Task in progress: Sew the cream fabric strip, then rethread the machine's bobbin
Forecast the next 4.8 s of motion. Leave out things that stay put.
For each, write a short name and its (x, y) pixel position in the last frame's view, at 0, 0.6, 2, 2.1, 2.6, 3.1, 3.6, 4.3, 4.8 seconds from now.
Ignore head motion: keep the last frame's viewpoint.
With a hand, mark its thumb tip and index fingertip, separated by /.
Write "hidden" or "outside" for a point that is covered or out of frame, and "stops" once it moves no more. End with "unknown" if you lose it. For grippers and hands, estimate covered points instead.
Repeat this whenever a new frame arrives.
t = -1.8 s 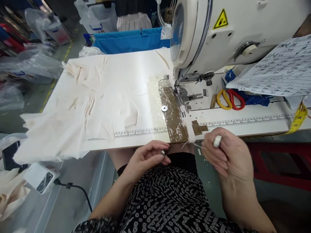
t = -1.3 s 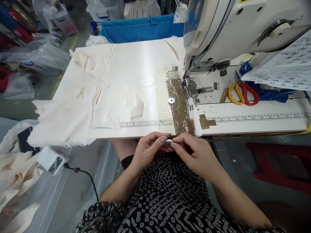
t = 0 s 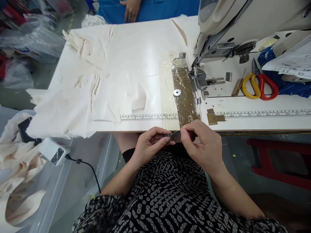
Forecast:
metal bobbin case: (171, 136) (167, 134) (159, 96) (155, 77) (146, 52) (147, 59) (149, 60) (153, 66) (152, 66)
left hand: (170, 139)/(170, 135) (167, 136)/(165, 133) (160, 96)/(157, 98) (158, 80)/(153, 81) (148, 54)/(146, 55) (148, 60)/(147, 59) (150, 60)/(147, 63) (154, 65)/(152, 69) (154, 60)/(152, 68)
right hand: (184, 130)/(184, 138) (189, 134)/(188, 141) unknown

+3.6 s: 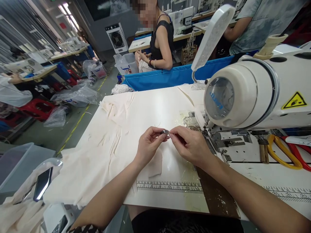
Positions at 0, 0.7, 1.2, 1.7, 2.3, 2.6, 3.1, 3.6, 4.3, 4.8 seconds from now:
metal bobbin case: (166, 132) (170, 137) (170, 138) (167, 135) (165, 135) (164, 134) (164, 134) (163, 133) (160, 134) (160, 130)
left hand: (167, 134)/(164, 132) (172, 139)/(168, 136) (171, 136)/(169, 137) (168, 134)/(167, 136) (165, 132)/(166, 135) (164, 132)/(165, 135) (164, 132)/(163, 135) (164, 131)/(164, 135) (162, 131)/(161, 133) (162, 131)/(161, 131)
right hand: (172, 134)/(170, 139) (176, 132)/(174, 136) (178, 130)/(177, 135) (176, 131)/(177, 137) (176, 130)/(179, 138) (179, 127)/(180, 137) (169, 139)/(166, 145) (173, 132)/(173, 142) (178, 138)/(177, 146) (175, 138)/(174, 143)

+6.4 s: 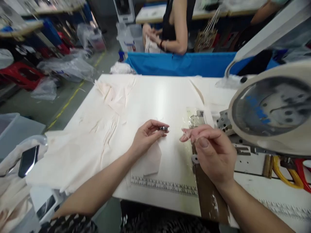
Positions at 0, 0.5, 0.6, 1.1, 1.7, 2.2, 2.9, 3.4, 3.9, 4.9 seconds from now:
metal bobbin case: (164, 129) (165, 135) (166, 135) (167, 139) (166, 137) (164, 133) (162, 132) (160, 130) (160, 130) (167, 138)
left hand: (166, 136)/(165, 131) (170, 135)/(166, 132) (172, 137)/(167, 134) (170, 138)/(166, 135) (171, 141)/(166, 137) (169, 140)/(164, 135) (166, 134)/(163, 130) (165, 133)/(161, 129) (163, 132)/(160, 128) (173, 139)/(169, 137)
right hand: (200, 143)/(197, 149) (188, 143)/(184, 145) (186, 143)/(182, 144) (187, 140)/(182, 146) (179, 144)/(175, 149) (183, 141)/(178, 144) (184, 137)/(179, 141) (179, 140)/(178, 146) (179, 147)/(176, 154) (196, 134)/(190, 139)

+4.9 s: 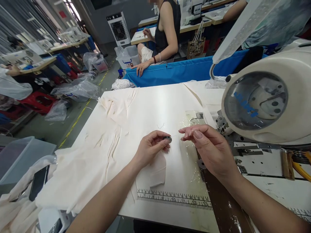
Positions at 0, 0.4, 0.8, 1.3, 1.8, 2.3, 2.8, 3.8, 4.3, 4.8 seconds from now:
right hand: (194, 132)/(189, 137) (184, 139)/(178, 140) (180, 142)/(177, 145) (181, 140)/(179, 145) (181, 141)/(179, 147) (182, 141)/(180, 150) (182, 140)/(182, 145) (177, 147)/(172, 150) (188, 137)/(185, 141) (194, 135)/(192, 138)

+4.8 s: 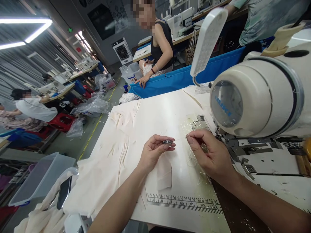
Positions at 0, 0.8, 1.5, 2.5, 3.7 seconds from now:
metal bobbin case: (168, 142) (162, 141) (156, 142) (168, 148) (165, 152)
left hand: (170, 145)/(168, 142) (162, 149)/(163, 142) (157, 146)/(158, 144) (168, 149)/(170, 154) (166, 151)/(163, 155)
right hand: (190, 139)/(188, 142) (182, 141)/(181, 145) (182, 138)/(183, 147) (191, 139)/(190, 147) (186, 175)/(180, 190)

